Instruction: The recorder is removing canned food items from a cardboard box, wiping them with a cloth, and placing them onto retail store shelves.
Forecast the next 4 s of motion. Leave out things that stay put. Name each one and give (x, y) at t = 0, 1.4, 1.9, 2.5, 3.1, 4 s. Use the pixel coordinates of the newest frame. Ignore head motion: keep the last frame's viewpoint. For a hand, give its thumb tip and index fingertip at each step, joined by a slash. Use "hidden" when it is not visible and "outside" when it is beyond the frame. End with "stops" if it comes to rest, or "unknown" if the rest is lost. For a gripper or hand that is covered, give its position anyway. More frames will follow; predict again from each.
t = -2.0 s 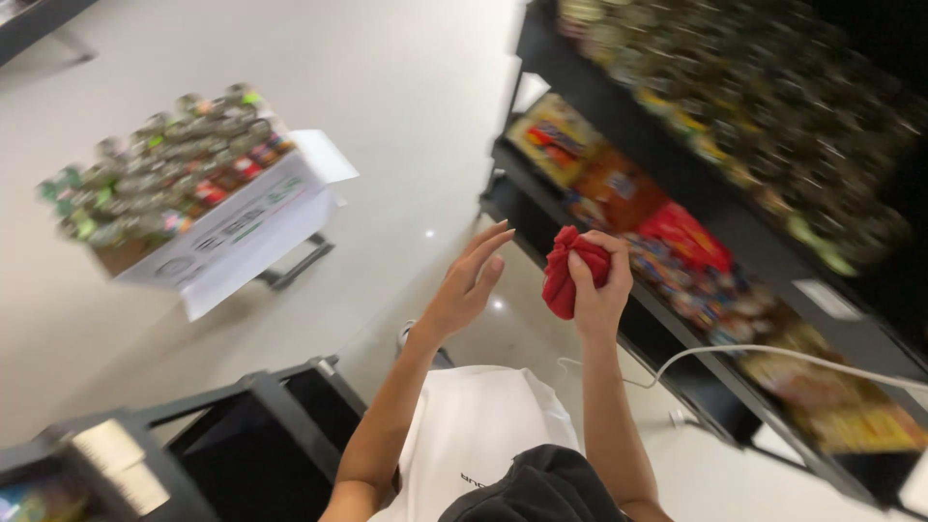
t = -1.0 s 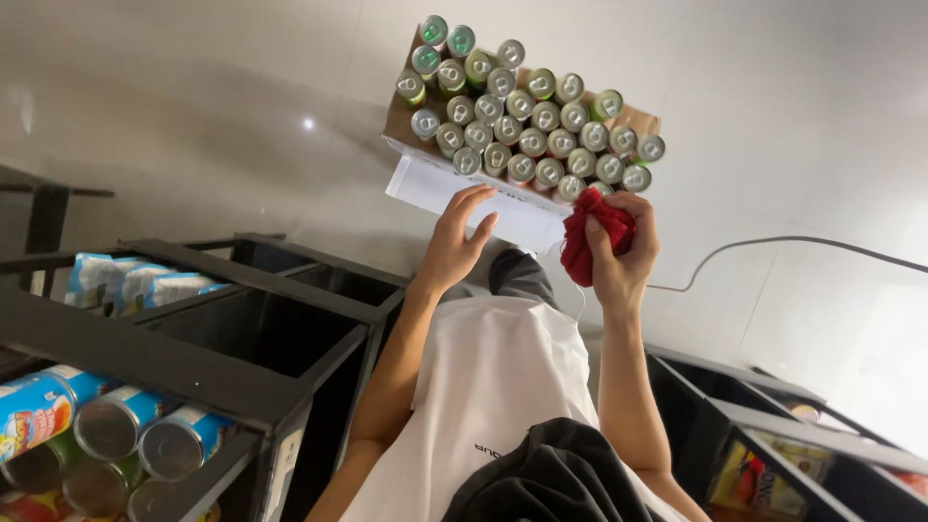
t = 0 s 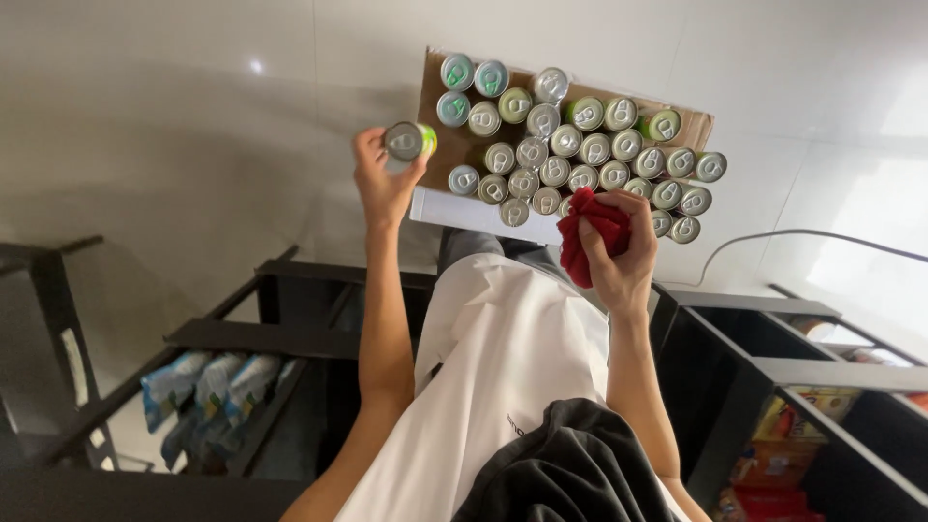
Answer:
red cloth: (590, 236) outside outside outside outside outside
small green-label can: (409, 141) outside outside outside outside outside
left hand: (429, 152)/(393, 129) outside outside outside outside outside
right hand: (585, 225)/(602, 201) outside outside outside outside outside

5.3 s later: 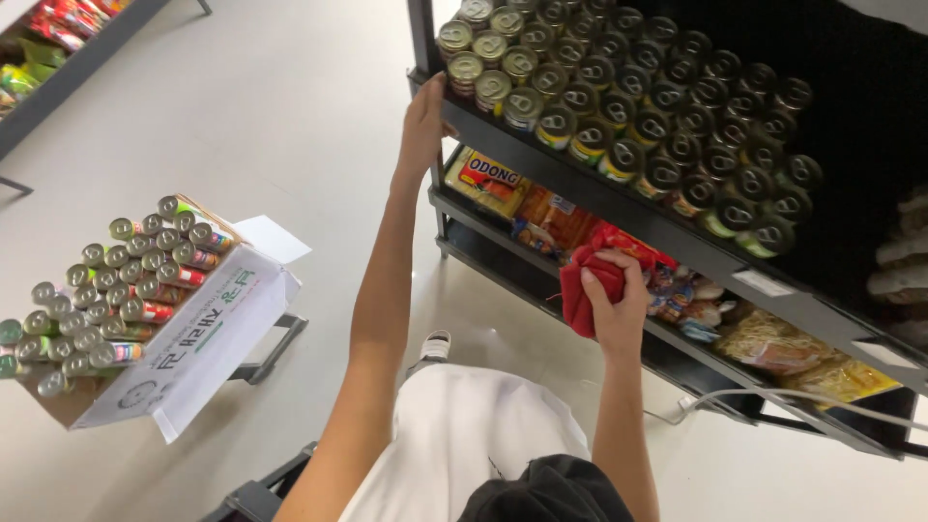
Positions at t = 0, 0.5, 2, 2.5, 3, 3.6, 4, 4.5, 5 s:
red cloth: (590, 289) (562, 273) (563, 253) (558, 249) (554, 250) (572, 265) (762, 339) (870, 408) (866, 400)
left hand: (432, 88)/(446, 78) (525, 124)/(476, 63) (516, 116)/(467, 68) (514, 117)/(469, 73) (514, 114)/(472, 73) (501, 111)/(457, 58) (720, 284)/(758, 268) outside/(909, 247) (898, 255)/(863, 219)
right hand: (586, 273)/(601, 258) (562, 256)/(576, 245) (562, 235)/(574, 222) (556, 233)/(568, 218) (551, 232)/(562, 218) (570, 249)/(583, 233) (781, 331)/(799, 326) (909, 412)/(923, 411) (898, 401)/(914, 398)

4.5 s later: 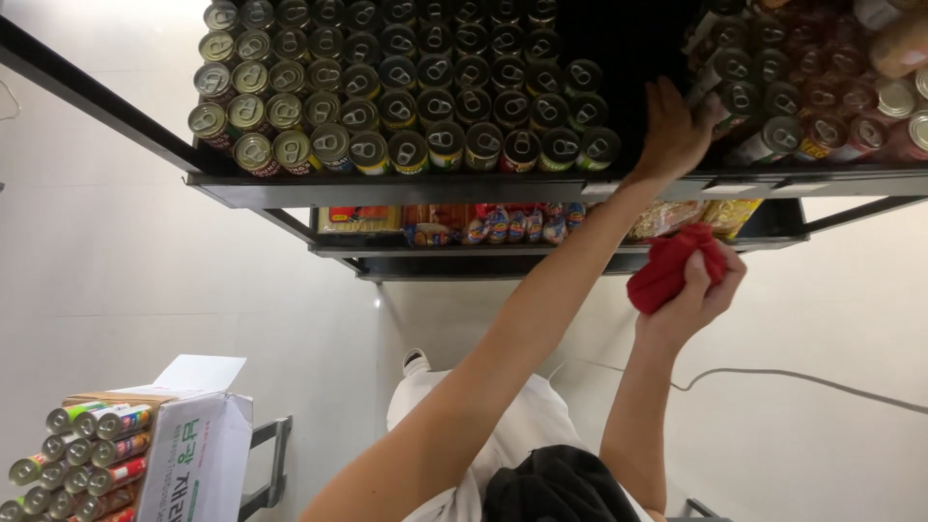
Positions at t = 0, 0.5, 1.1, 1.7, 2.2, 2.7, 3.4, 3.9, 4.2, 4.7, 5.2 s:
red cloth: (673, 268) (675, 257) (701, 265) (560, 255) (277, 418) outside outside outside outside outside (446, 499)
small green-label can: hidden hidden hidden hidden hidden outside outside outside outside outside (406, 501)
left hand: (718, 103)/(666, 77) (663, 89)/(619, 73) (664, 88)/(639, 74) (456, 269)/(466, 237) (221, 500)/(200, 467) outside outside outside outside outside/(77, 474) (416, 449)/(439, 428)
right hand: (700, 255)/(711, 246) (697, 243)/(708, 232) (723, 252)/(734, 242) (567, 239)/(574, 224) (260, 409)/(251, 390) outside outside outside outside/(141, 519) outside (442, 478)/(456, 478)

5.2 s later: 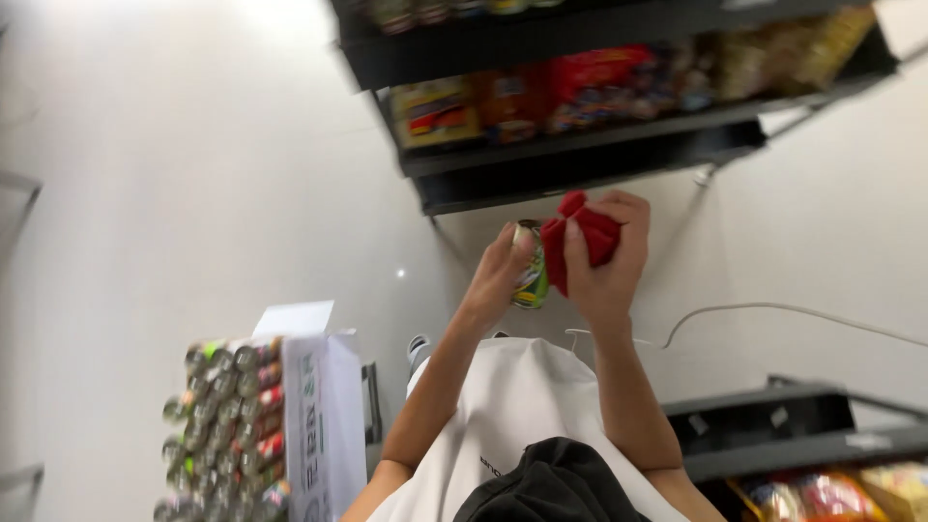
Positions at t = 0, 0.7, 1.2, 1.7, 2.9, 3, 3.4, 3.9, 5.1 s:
red cloth: (577, 242) (857, 271) (810, 103) outside outside outside (926, 59) outside (428, 356)
small green-label can: (529, 267) (842, 233) (743, 89) outside outside outside outside outside hidden
left hand: (521, 235)/(533, 229) (805, 275)/(841, 227) (722, 83)/(710, 66) outside outside outside outside outside (403, 369)/(415, 344)
right hand: (567, 227)/(587, 212) (847, 257)/(867, 243) (815, 91)/(829, 79) outside outside outside outside outside (429, 382)/(404, 346)

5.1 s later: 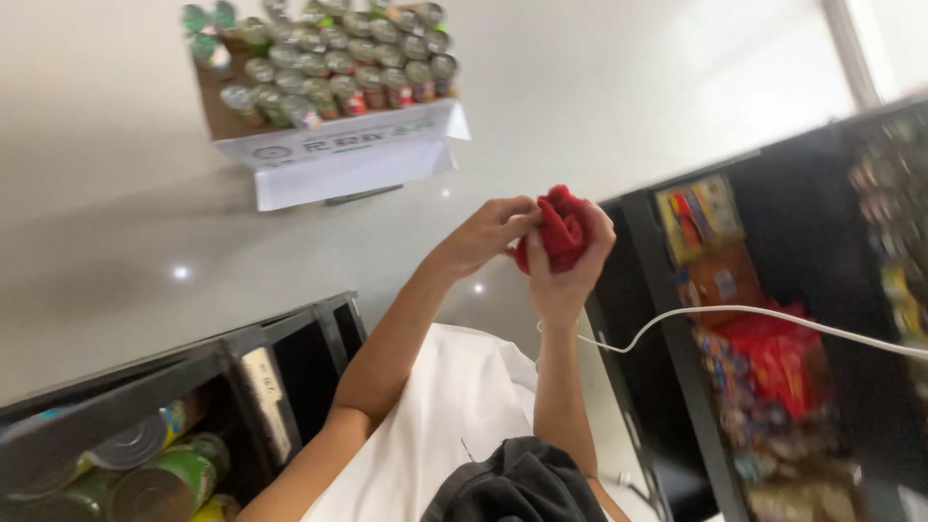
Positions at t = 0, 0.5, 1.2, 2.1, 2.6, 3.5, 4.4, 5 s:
red cloth: (555, 232) (438, 174) (397, 108) (443, 144) (435, 162) (541, 109) (616, 416) outside
small green-label can: (261, 70) (261, 70) (261, 70) (261, 70) (238, 104) (493, 47) (716, 392) outside
left hand: (538, 209)/(552, 219) (442, 177)/(432, 144) (390, 131)/(375, 97) (348, 165)/(327, 141) (324, 186)/(292, 172) (501, 117)/(515, 132) (647, 348)/(637, 374) outside
right hand: (530, 235)/(581, 207) (417, 181)/(439, 115) (400, 84)/(398, 77) (447, 127)/(444, 121) (436, 151)/(436, 137) (528, 112)/(555, 91) (609, 410)/(648, 417) outside

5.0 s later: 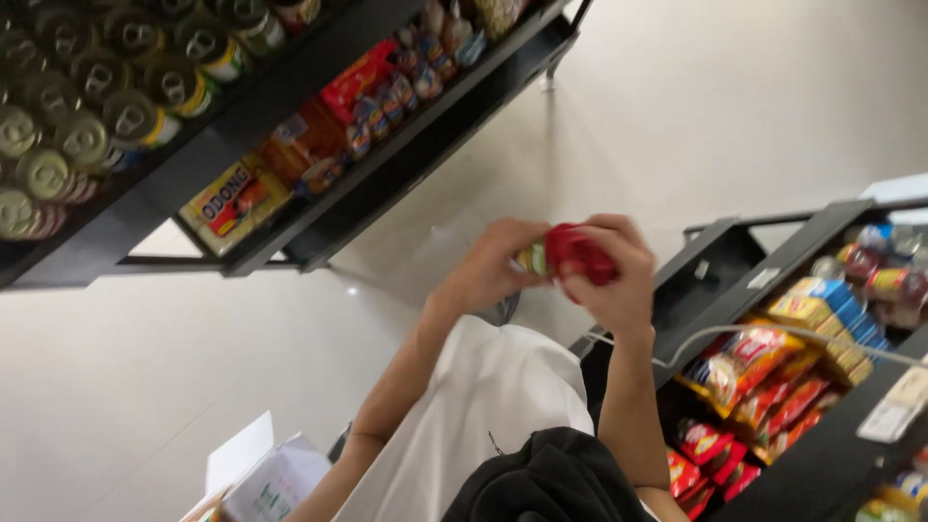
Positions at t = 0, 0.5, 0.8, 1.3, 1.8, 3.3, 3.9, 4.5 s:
red cloth: (580, 254) (551, 115) (506, 92) outside outside (569, 11) (365, 234) (257, 463)
small green-label can: (534, 260) (496, 131) (371, 78) outside outside outside hidden hidden
left hand: (550, 278)/(553, 224) (537, 184)/(516, 131) (405, 118)/(387, 92) outside outside outside (384, 251)/(325, 238) (260, 486)/(238, 485)
right hand: (572, 264)/(581, 228) (540, 124)/(548, 91) (503, 86)/(511, 56) outside outside (562, 4)/outside (363, 221)/(353, 215) (290, 481)/(218, 457)

